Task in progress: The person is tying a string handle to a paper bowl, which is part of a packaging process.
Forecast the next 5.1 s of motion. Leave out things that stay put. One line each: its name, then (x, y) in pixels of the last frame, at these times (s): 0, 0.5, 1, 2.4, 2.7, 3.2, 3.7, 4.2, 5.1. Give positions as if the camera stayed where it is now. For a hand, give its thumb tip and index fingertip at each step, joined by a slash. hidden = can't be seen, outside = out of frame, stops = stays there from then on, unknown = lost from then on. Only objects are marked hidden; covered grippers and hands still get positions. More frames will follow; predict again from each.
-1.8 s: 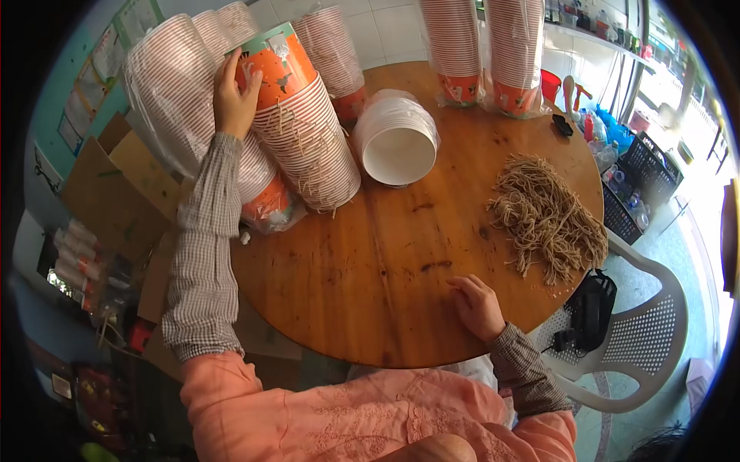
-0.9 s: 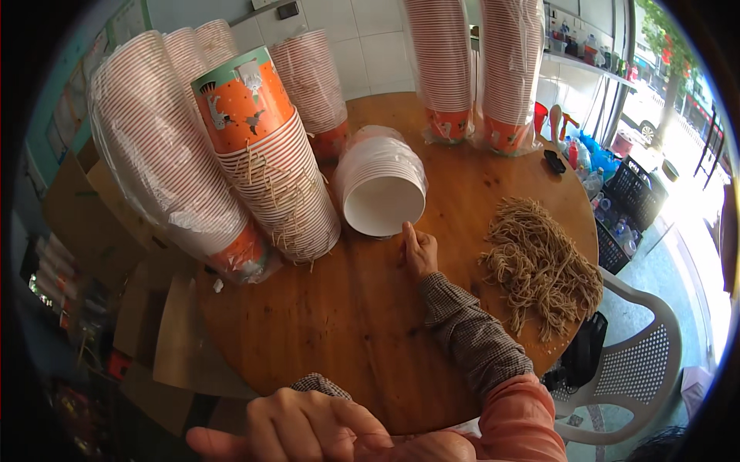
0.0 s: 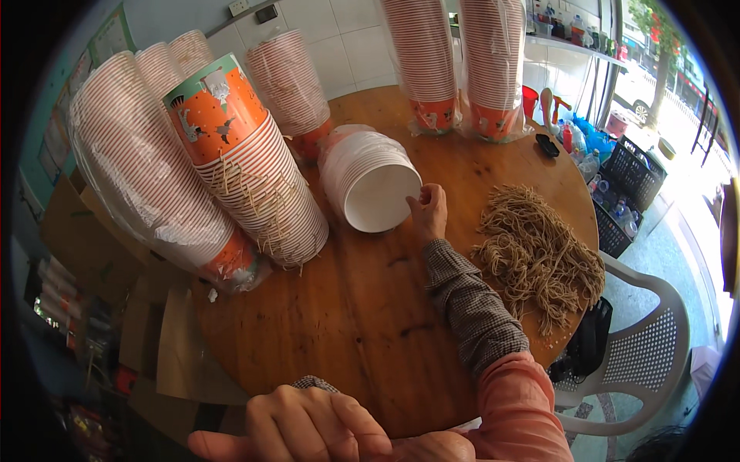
orange paper bowl: (382, 196) (368, 201) (370, 210) (365, 241) (362, 253) (368, 248) (380, 247) (401, 245) (358, 242)
piece of twine: hidden hidden hidden hidden (413, 290) (402, 292) (405, 293) (468, 265) (400, 281)
left hand: (184, 450)/(273, 456) (212, 461)/outside (339, 230)/(316, 213) (361, 280)/(357, 287) (389, 286)/(400, 309) (397, 295)/(394, 294) (405, 301)/(399, 294) (427, 304)/(421, 276) (383, 281)/(376, 270)
right hand: (411, 197)/(424, 188) (406, 201)/(414, 199) (410, 220)/(411, 192) (486, 271)/(488, 267) (416, 297)/(415, 294) (408, 301)/(410, 290) (415, 297)/(415, 293) (480, 234)/(478, 229) (407, 284)/(407, 285)

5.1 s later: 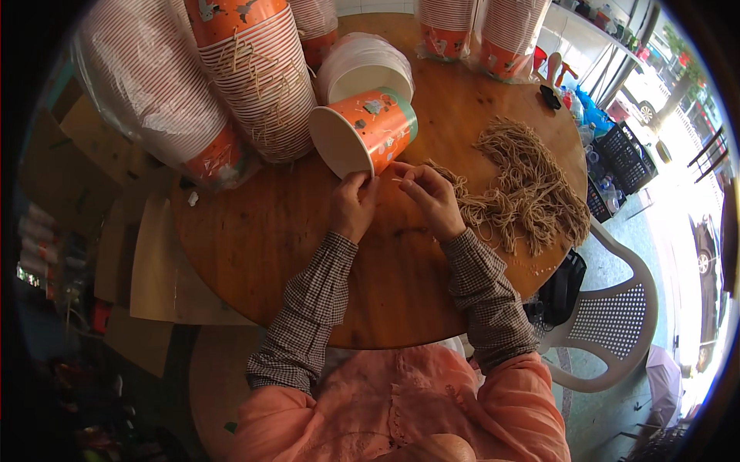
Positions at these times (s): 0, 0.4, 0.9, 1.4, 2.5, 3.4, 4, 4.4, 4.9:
orange paper bowl: (362, 133) (368, 139) (367, 139) (366, 143) (367, 147) (359, 150) (350, 156) (355, 160) (351, 179)
piece of twine: (399, 179) (399, 175) (400, 177) (399, 180) (434, 190) (463, 198) (456, 199) (461, 195) (468, 198)
left hand: (378, 180)/(372, 169) (395, 186)/(386, 167) (393, 183)/(385, 163) (398, 187)/(393, 168) (381, 192)/(379, 185) (387, 195)/(386, 190) (389, 187)/(395, 182) (399, 200)/(397, 193) (403, 205)/(407, 199)
right hand: (405, 183)/(405, 185) (407, 179)/(405, 176) (406, 179)/(407, 179) (403, 180)/(405, 178) (498, 167)/(502, 154) (402, 183)/(408, 187) (404, 209)/(399, 200) (406, 199)/(402, 190) (407, 182)/(411, 177)

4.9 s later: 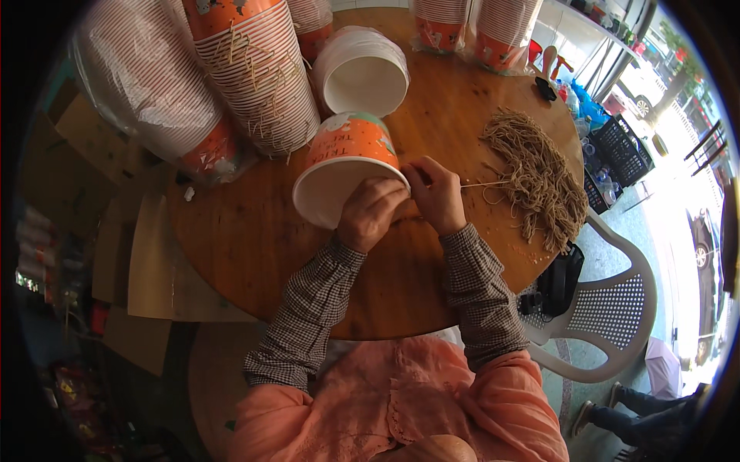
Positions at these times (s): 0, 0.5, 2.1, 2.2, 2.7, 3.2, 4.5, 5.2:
orange paper bowl: (348, 169) (322, 155) (433, 197) (430, 196) (432, 208) stops
piece of twine: (467, 186) (454, 208) (458, 238) (459, 239) (451, 227) (444, 247) (442, 263) (417, 242)
left hand: (401, 194)/(406, 187) (383, 177)/(386, 170) (446, 241)/(449, 220) (443, 238)/(444, 225) (431, 214)/(428, 221) (438, 213)/(433, 221) (427, 224)/(424, 207) (411, 222)/(409, 218)
right hand: (405, 171)/(408, 166) (387, 202)/(382, 191) (477, 210)/(482, 205) (479, 207)/(486, 200) (482, 229)/(487, 218) (468, 239)/(469, 229) (436, 229)/(441, 217) (433, 236)/(437, 231)

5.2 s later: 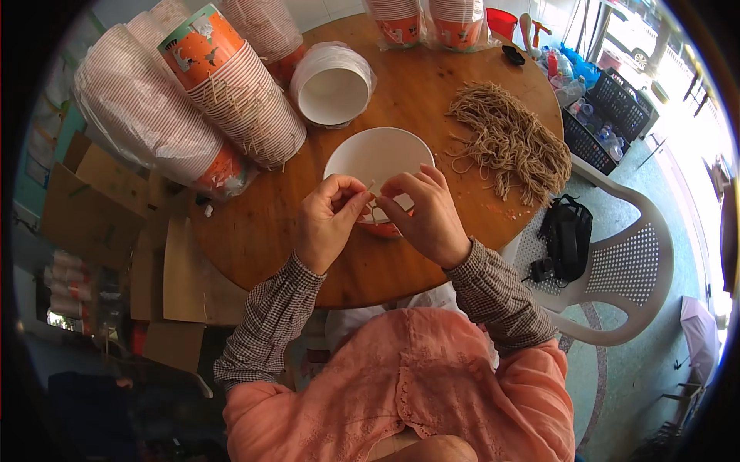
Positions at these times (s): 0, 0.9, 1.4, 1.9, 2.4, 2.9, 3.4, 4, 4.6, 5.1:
piece of twine: (373, 208) (377, 207) (376, 209) (377, 212) (381, 213) (402, 217) (390, 216) (408, 189) (372, 205) (370, 210)
left hand: (366, 192)/(365, 190) (370, 196)/(369, 188) (371, 196)/(372, 195) (373, 197)/(376, 199) (368, 197)/(365, 192) (385, 210)/(386, 202) (386, 211)/(378, 207) (380, 224)/(379, 220) (347, 239)/(369, 234) (379, 243)/(385, 254)
right hand: (385, 200)/(389, 197) (387, 201)/(390, 199) (387, 201)/(390, 198) (389, 201)/(390, 194) (401, 225)/(402, 217) (425, 217)/(427, 207) (399, 223)/(400, 225) (460, 144)/(452, 154) (411, 193)/(389, 190) (406, 206)/(391, 204)

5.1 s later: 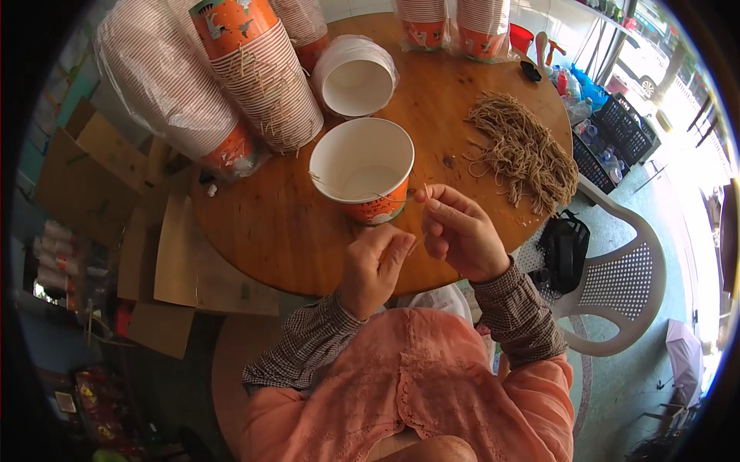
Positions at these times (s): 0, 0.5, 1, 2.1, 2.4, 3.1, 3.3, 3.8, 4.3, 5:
orange paper bowl: (362, 169) (362, 169) (362, 169) (365, 168) (343, 192) (342, 197) (343, 193) stops
piece of twine: (400, 200) (403, 206) (394, 217) (409, 127) (390, 193) (374, 210) (376, 207) (381, 208) (367, 194) (360, 204)
left hand: (408, 233)/(409, 245) (415, 240)/(408, 251) (400, 242)/(388, 247) (387, 201)/(391, 174) (329, 245)/(333, 221) (360, 232)/(365, 210) (356, 225)/(361, 199) stops
right hand: (437, 198)/(421, 196) (444, 206)/(431, 201) (417, 237)/(405, 239) (443, 102)/(439, 102) (423, 186)/(419, 187) (390, 231)/(388, 228) (395, 228)/(390, 228) (396, 227)/(392, 225) (366, 271)/(363, 260) (377, 261)/(374, 254)

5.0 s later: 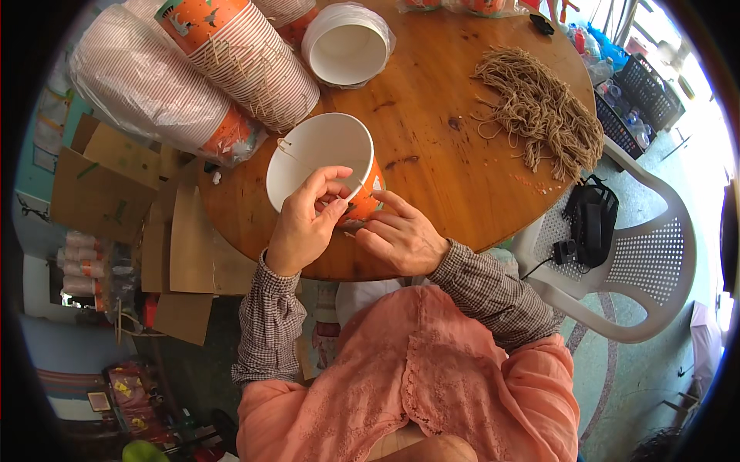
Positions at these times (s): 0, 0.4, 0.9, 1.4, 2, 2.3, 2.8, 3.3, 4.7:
piece of twine: (350, 179) (361, 174) (360, 176) (357, 174) (366, 189) (342, 180) (342, 170) stops
left hand: (345, 199)/(348, 172) (345, 198)/(349, 166) (344, 198)/(349, 165) (345, 199)/(350, 165) (344, 200)/(345, 183) (333, 183)/(332, 168) (327, 181)/(327, 170) (331, 177)/(335, 177) (337, 175)/(344, 174)
right hand: (373, 241)/(368, 233) (381, 195)/(380, 193) (373, 198)/(370, 197) (366, 199)/(366, 197) (389, 165)/(386, 156) (353, 172)/(356, 164) (348, 174)/(348, 166) (354, 167)/(350, 159) (369, 166)/(369, 160)

